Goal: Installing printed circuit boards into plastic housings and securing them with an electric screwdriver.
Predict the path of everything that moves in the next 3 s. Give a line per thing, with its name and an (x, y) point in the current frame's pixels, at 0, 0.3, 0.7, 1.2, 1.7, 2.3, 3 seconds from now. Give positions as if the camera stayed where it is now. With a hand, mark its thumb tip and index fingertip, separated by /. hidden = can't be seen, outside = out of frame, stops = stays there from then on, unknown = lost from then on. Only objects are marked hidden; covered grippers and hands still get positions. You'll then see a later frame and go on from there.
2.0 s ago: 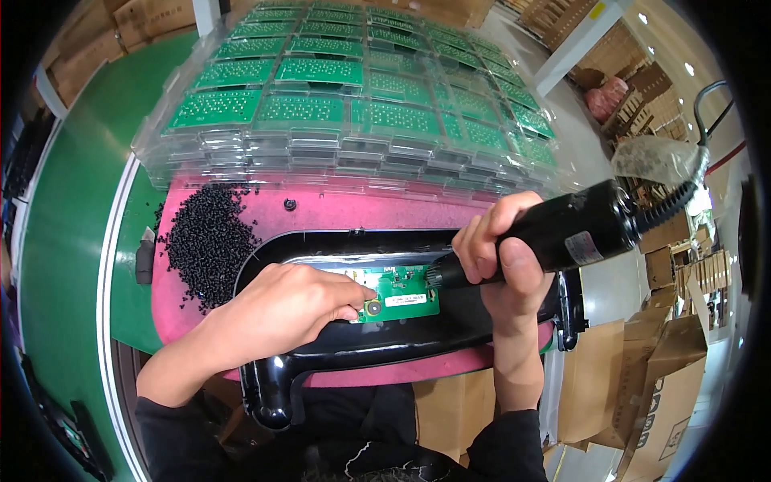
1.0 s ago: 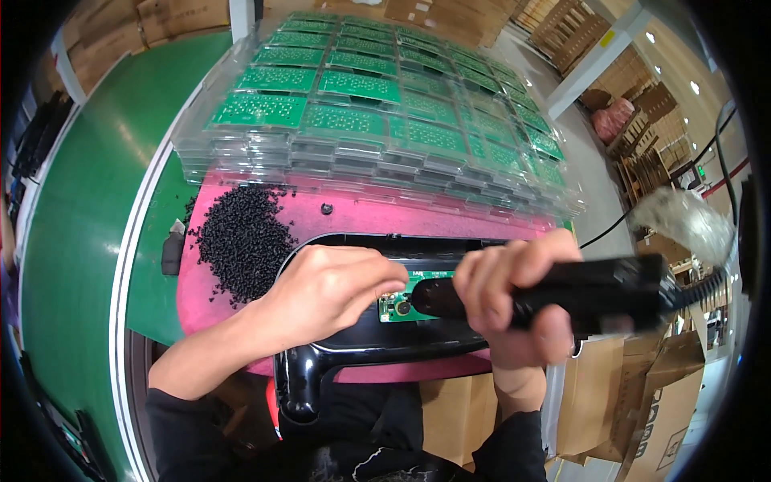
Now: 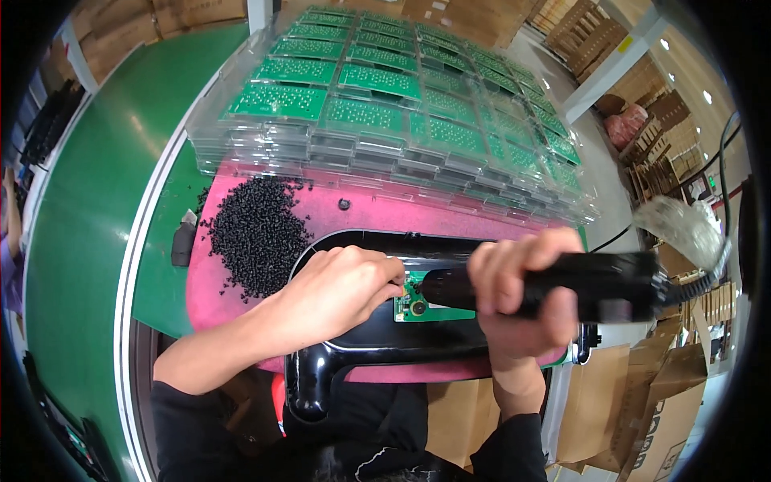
black electric screwdriver: (548, 288) (560, 307) (538, 300) (525, 304) (561, 325) (555, 340) (583, 297)
left hand: (396, 292)/(392, 280) (409, 303)/(413, 289) (400, 281)/(407, 269) (398, 287)/(390, 281) (411, 321)/(429, 292) (408, 349)/(435, 296) (384, 265)/(396, 248)
right hand: (556, 295)/(536, 253) (634, 319)/(588, 282) (538, 321)/(502, 281) (466, 353)/(469, 294) (636, 353)/(596, 307) (635, 380)/(597, 324) (586, 310)/(563, 275)

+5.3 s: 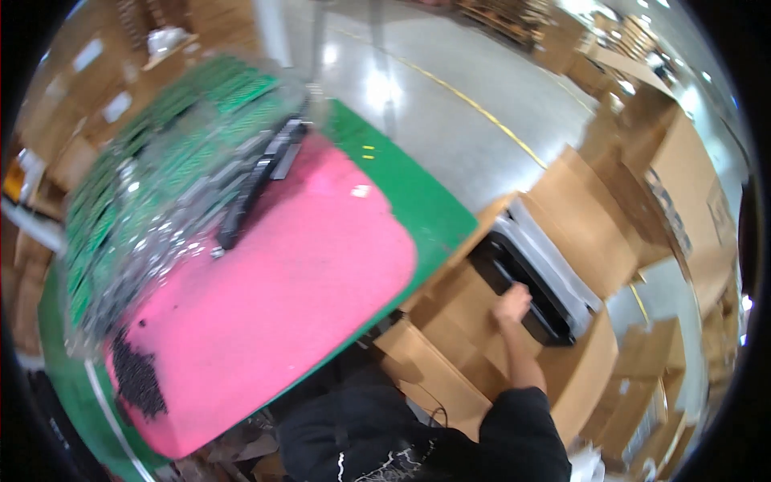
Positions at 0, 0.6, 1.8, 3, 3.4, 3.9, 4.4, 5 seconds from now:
black plastic housing: (524, 287) hidden (319, 320) (257, 329) (255, 336) stops
green circuit board: hidden hidden hidden (154, 236) (169, 340) (251, 381) (234, 333) (236, 333)
right hand: (498, 298)/(513, 286) (491, 315)/(496, 304) (277, 287)/(278, 271) (170, 217)/(145, 223) (180, 317)/(152, 311) (296, 384)/(270, 342) (283, 335)/(247, 295) (283, 335)/(248, 297)

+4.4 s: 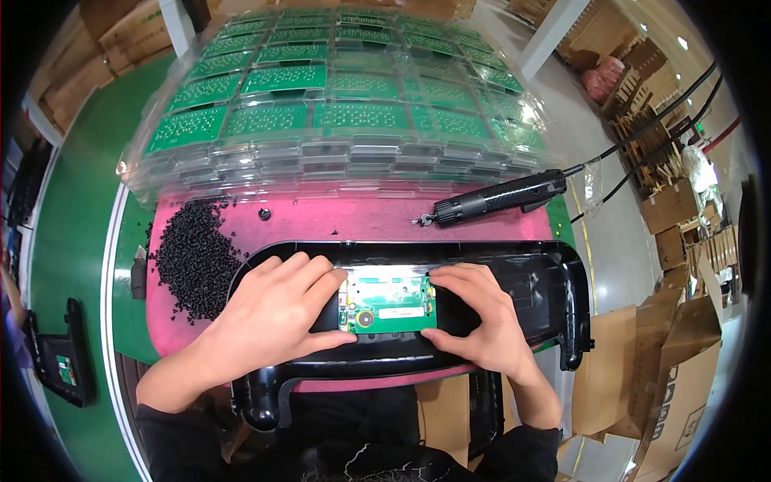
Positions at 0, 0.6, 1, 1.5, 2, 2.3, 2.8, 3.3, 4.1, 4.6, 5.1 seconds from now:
black electric screwdriver: (498, 199) (498, 199) (498, 199) (504, 191) (554, 236) (509, 383) (496, 431) (562, 303) (523, 250) (522, 359) (398, 414)
left hand: (347, 338)/(337, 279) (342, 338)/(339, 279) (351, 330)/(338, 269) (233, 240)/(235, 234) (297, 268)/(289, 261) (347, 341)/(338, 324) (347, 367)/(352, 347) (341, 319)/(332, 313) (340, 332)/(337, 321) (342, 328)/(344, 315) (339, 325)/(339, 313)
right hand: (433, 331)/(436, 279) (430, 330)/(434, 281) (450, 323)/(460, 256) (545, 168)/(567, 158) (618, 206)/(566, 168) (650, 399)/(597, 340) (603, 460)/(531, 393) (572, 319)/(541, 267) (509, 267)/(488, 233) (609, 375)/(564, 312) outside/(489, 389)

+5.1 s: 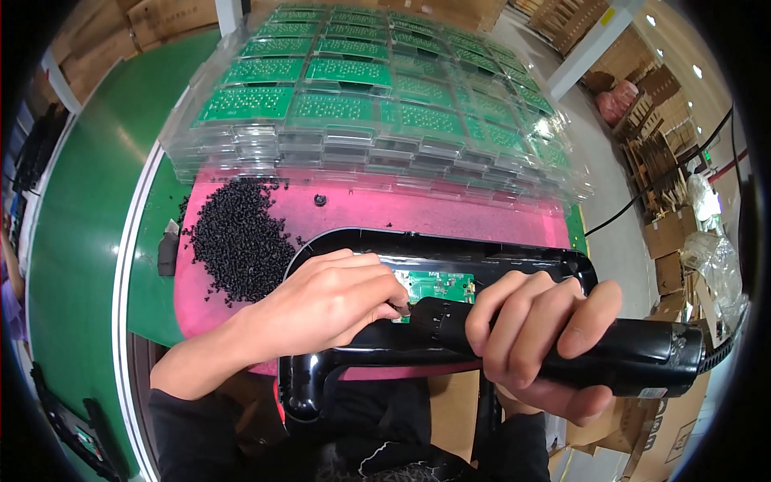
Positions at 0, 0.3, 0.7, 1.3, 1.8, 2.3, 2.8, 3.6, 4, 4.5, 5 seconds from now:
black electric screwdriver: (554, 342) (549, 325) (543, 316) (538, 269) (525, 252) (523, 249) (556, 357) (528, 315) (545, 333) (559, 345) (582, 306)
left hand: (396, 312)/(399, 301) (395, 307)/(394, 294) (388, 299)/(388, 296) (374, 298)/(385, 288) (374, 292)/(380, 280) (386, 299)/(372, 288) (395, 330)/(395, 310) (393, 305)/(383, 293) (392, 321)/(390, 304) (393, 326)/(397, 313) (391, 318)/(409, 287)
right hand: (611, 421)/(572, 343) (601, 403)/(557, 315) (594, 374)/(540, 300) (516, 281)/(489, 239) (461, 276)/(464, 227) (476, 265)/(479, 229) (606, 446)/(579, 352) (463, 373)/(458, 312) (588, 395)/(537, 315) (636, 410)/(608, 329) (595, 316)/(565, 282)

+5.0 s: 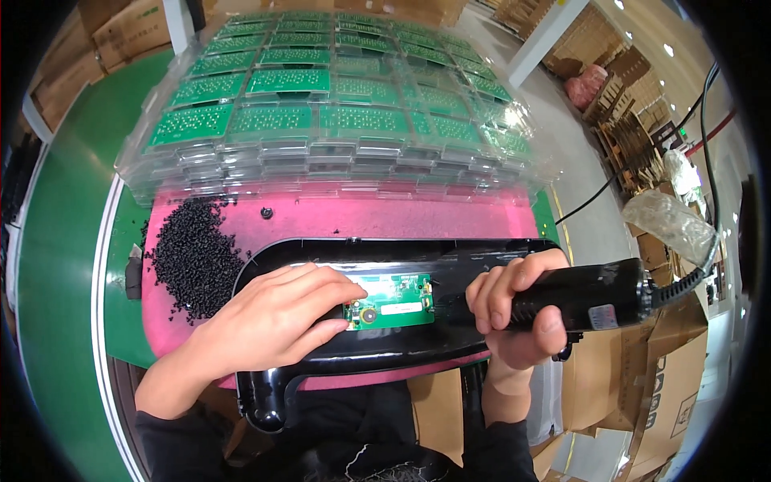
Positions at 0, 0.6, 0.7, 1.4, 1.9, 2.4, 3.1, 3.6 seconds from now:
black electric screwdriver: (548, 299) (544, 276) (524, 258) (489, 197) stops
black plastic housing: (400, 311) (398, 308) (398, 311) (411, 313) (426, 312) (422, 168) (35, 254) (37, 361)
green circuit board: (389, 301) (389, 301) (389, 301) (380, 312) (381, 311) (225, 278) (79, 348) (41, 369)
black plastic housing: hidden hidden hidden (485, 387) (485, 387) (485, 387) (455, 383) (458, 371)
grey foam packing sheet: hidden hidden hidden hidden (666, 411) (566, 394) (532, 372) (532, 372)
left hand: (342, 327)/(356, 294) (319, 289)/(334, 264) (306, 270)/(323, 235) (298, 267)/(305, 247) (312, 271)/(312, 251) (84, 267)/(80, 235) (17, 276)/(22, 265) (65, 233)/(56, 211)
right hand: (554, 314)/(520, 277) (552, 280)/(512, 259) (556, 220)/(533, 218) outside outside (578, 368)/(591, 363) (422, 396)/(438, 388) (447, 399)/(454, 392)

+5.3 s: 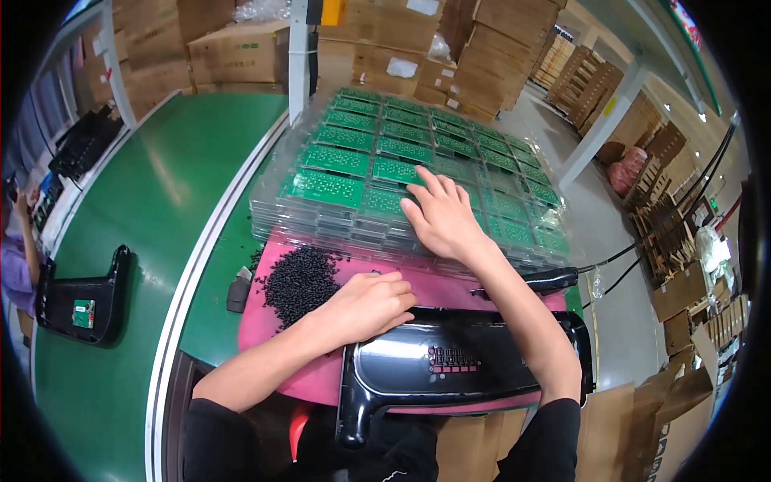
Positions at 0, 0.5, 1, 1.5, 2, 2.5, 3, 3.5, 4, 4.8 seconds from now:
black electric screwdriver: (536, 282) (536, 282) (536, 282) (536, 282) (536, 282) (536, 282) (536, 282) (536, 282) (531, 274) (524, 326)
green circuit board: (398, 172) (446, 267) (469, 337) (446, 357) (446, 347) stops
left hand: (407, 317)/(406, 302) (387, 270)/(419, 233) (414, 347)/(445, 306) (401, 381)/(417, 339) (401, 370)/(420, 329) (402, 370)/(421, 329) (407, 371)/(423, 331) (363, 292)/(368, 272) (338, 300)/(347, 295) (420, 336)/(427, 326)
right hand: (406, 208)/(416, 185) (484, 279)/(472, 262) (505, 339)/(514, 324) (466, 382)/(482, 350) (464, 375)/(480, 346) (464, 375)/(478, 345) (466, 372)/(480, 343) (571, 300)/(588, 275) (558, 268)/(587, 266) (614, 318)/(566, 312)

